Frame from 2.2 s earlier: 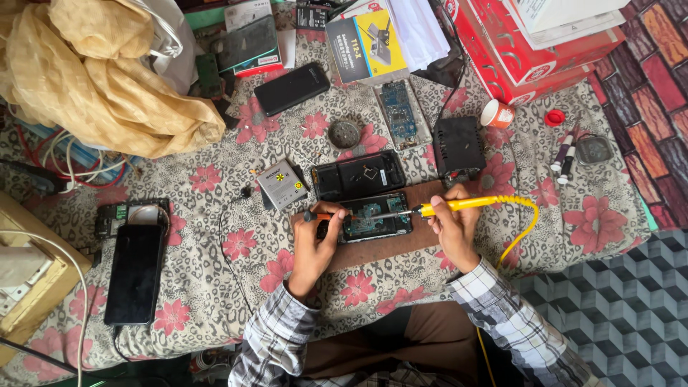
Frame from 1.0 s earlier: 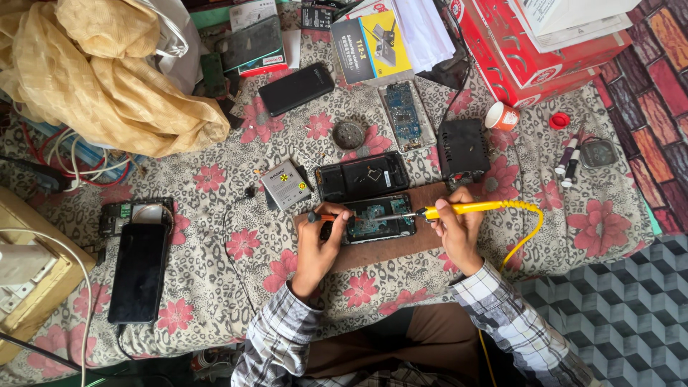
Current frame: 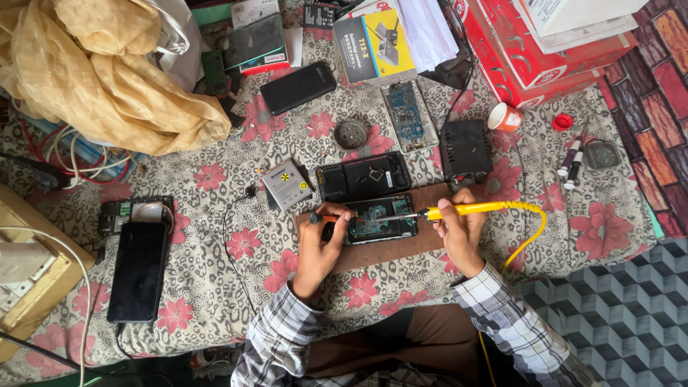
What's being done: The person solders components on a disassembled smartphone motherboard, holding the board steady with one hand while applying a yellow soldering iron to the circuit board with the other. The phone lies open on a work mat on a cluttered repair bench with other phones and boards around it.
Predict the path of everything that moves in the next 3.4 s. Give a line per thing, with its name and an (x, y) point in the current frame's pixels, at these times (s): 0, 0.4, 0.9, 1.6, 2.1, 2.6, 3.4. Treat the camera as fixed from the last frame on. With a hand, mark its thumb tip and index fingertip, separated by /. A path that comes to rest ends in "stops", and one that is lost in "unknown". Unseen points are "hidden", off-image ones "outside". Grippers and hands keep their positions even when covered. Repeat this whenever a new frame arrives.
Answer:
left hand: (347, 215)/(348, 216) (348, 214)/(348, 214) (348, 214)/(350, 214) (348, 214)/(349, 214) (343, 209)/(348, 215) (341, 209)/(346, 214) (335, 206)/(342, 211)

